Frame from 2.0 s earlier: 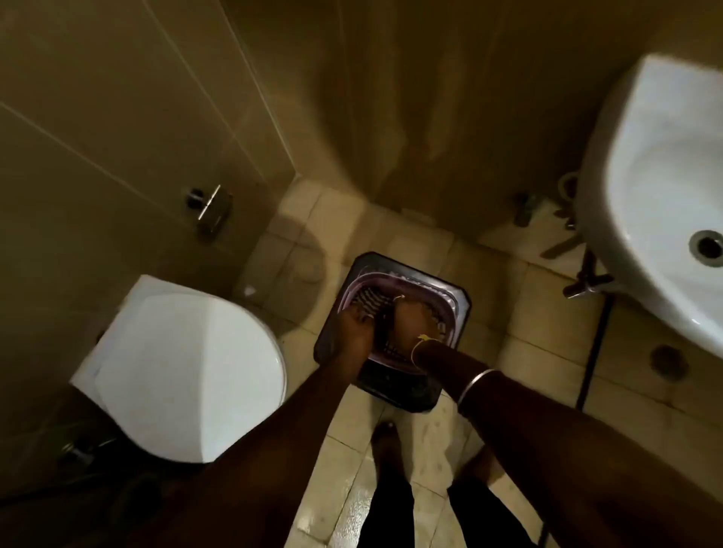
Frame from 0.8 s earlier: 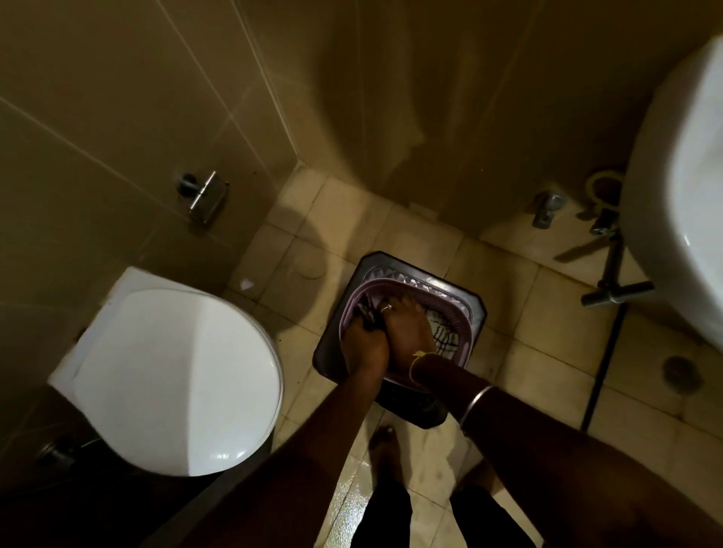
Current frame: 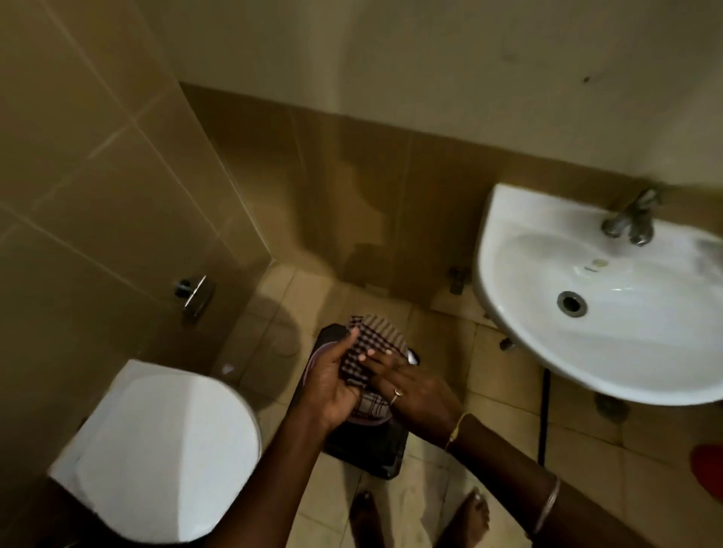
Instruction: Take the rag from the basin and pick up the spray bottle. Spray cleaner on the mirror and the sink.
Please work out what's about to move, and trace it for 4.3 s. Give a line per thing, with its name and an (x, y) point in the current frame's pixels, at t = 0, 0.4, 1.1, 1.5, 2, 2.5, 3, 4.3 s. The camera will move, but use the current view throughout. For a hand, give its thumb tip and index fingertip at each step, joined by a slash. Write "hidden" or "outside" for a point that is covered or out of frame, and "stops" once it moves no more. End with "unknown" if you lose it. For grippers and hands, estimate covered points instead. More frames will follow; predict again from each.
dark checkered rag: (371, 348) (477, 306) outside outside outside outside outside outside
left hand: (358, 336)/(373, 337) (467, 291)/(473, 284) outside outside outside/(716, 216) outside outside outside
right hand: (380, 379)/(369, 373) (511, 326)/(538, 285) outside outside outside outside outside outside

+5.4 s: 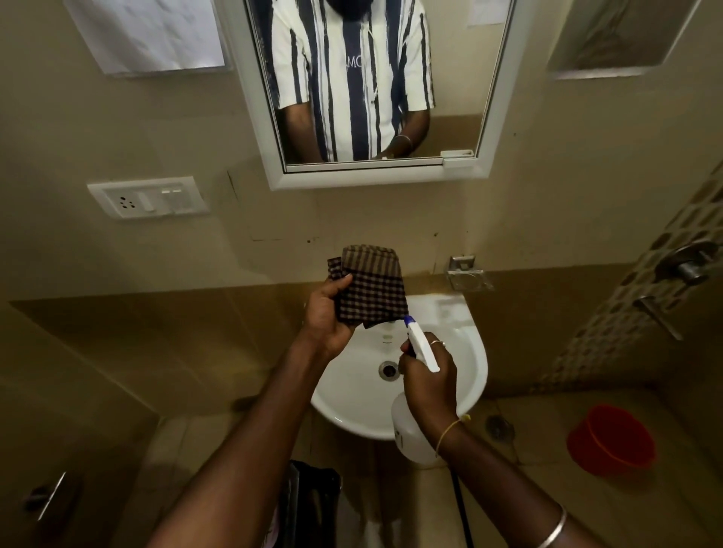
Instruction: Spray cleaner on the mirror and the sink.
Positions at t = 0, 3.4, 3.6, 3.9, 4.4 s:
dark checkered rag: (368, 286) hidden (372, 295) (364, 304) hidden
white spray bottle with blue nozzle: (419, 395) (503, 82) (444, 118) (343, 158) (333, 186)
right hand: (404, 359)/(401, 348) outside (446, 39)/outside (327, 94)/(319, 64) (307, 112)/(309, 87)

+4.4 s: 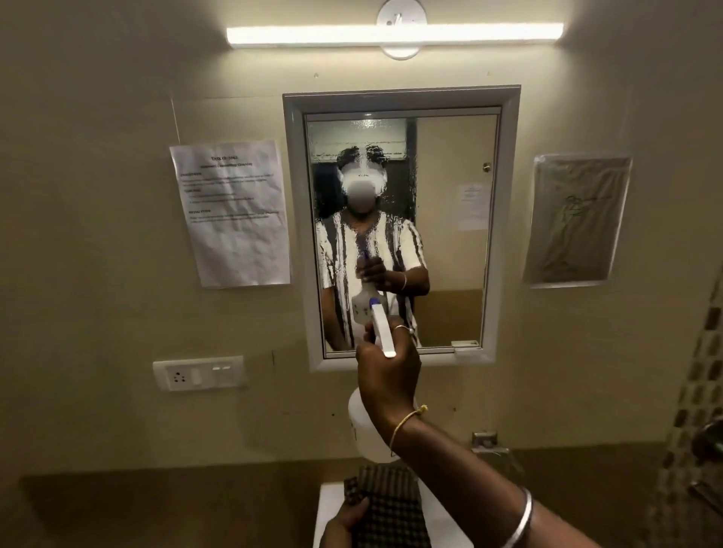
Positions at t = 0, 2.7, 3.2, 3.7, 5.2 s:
white spray bottle with blue nozzle: (377, 390) hidden hidden hidden outside

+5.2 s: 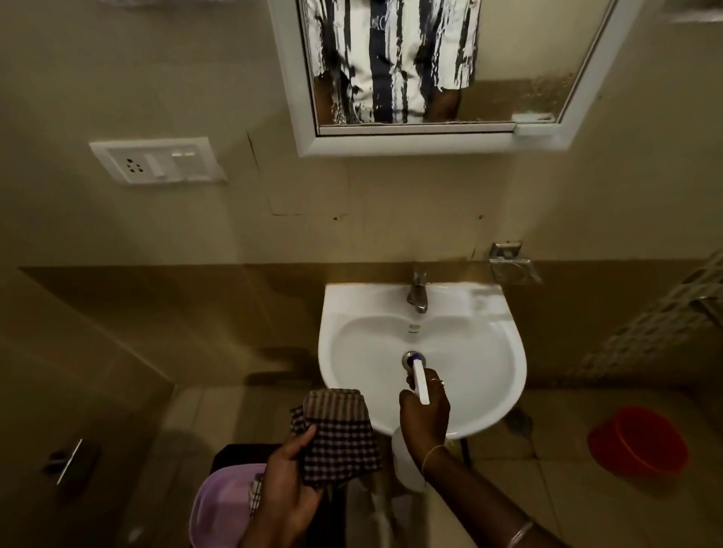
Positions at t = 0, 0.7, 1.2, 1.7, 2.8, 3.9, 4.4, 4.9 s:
dark checkered rag: (336, 437) (315, 452) (298, 461) (299, 461) (344, 445) (358, 427) (348, 428) (345, 425)
white spray bottle with blue nozzle: (415, 429) (384, 444) (383, 455) (407, 482) (514, 515) (525, 422) (483, 407) (463, 412)
left hand: (320, 433)/(332, 419) (298, 451)/(308, 436) (284, 461)/(294, 443) (282, 459)/(294, 444) (335, 439)/(344, 426) (346, 421)/(359, 403) (336, 422)/(344, 408) (333, 419)/(341, 401)
right hand: (404, 397)/(405, 375) (370, 410)/(366, 391) (369, 418)/(361, 411) (387, 448)/(380, 442) (491, 476)/(489, 466) (518, 376)/(517, 373) (469, 360)/(467, 355) (449, 369)/(446, 361)

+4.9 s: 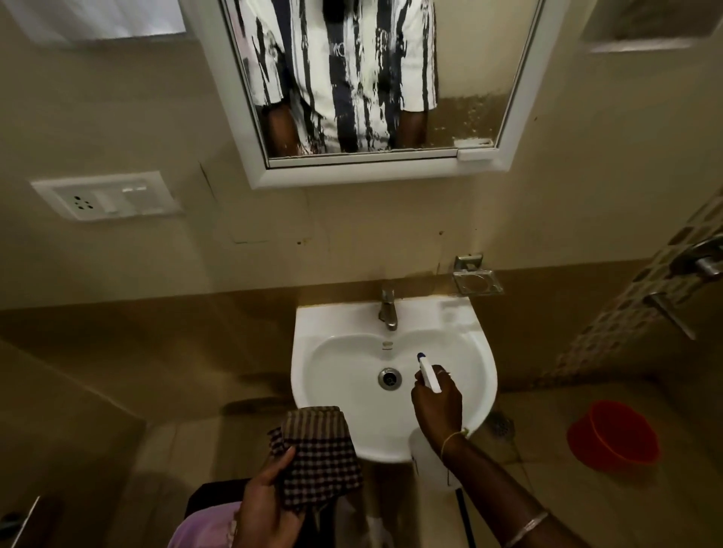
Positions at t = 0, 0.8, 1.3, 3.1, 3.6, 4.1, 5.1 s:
dark checkered rag: (315, 456) (326, 431) (323, 421) hidden hidden (386, 361) (368, 306)
white spray bottle with blue nozzle: (434, 429) (433, 452) (426, 486) hidden (508, 224) (497, 228) (497, 228)
left hand: (302, 452)/(311, 431) (310, 428)/(322, 411) (306, 419)/(320, 402) unknown
right hand: (418, 387)/(415, 379) (424, 391)/(419, 382) (427, 424)/(426, 398) unknown

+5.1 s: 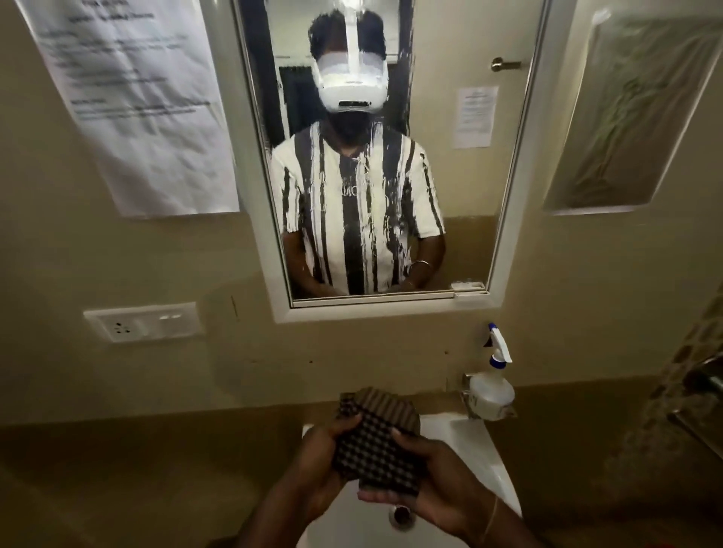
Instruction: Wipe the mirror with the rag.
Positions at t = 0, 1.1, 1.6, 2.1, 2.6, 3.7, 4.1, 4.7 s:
dark checkered rag: (378, 443) outside outside outside outside outside (291, 37) (494, 57)
left hand: (362, 421)/(375, 417) (244, 103)/(228, 57) (232, 93)/(200, 36) (238, 111)/(199, 46) (238, 117)/(203, 53) (239, 120)/(206, 52) (243, 123)/(205, 56) (242, 125)/(207, 61)
right hand: (384, 441)/(364, 442) outside (242, 18)/outside (253, 19)/outside (390, 11)/outside (277, 52)/outside (283, 98)/(270, 30) (447, 103)/(486, 40)

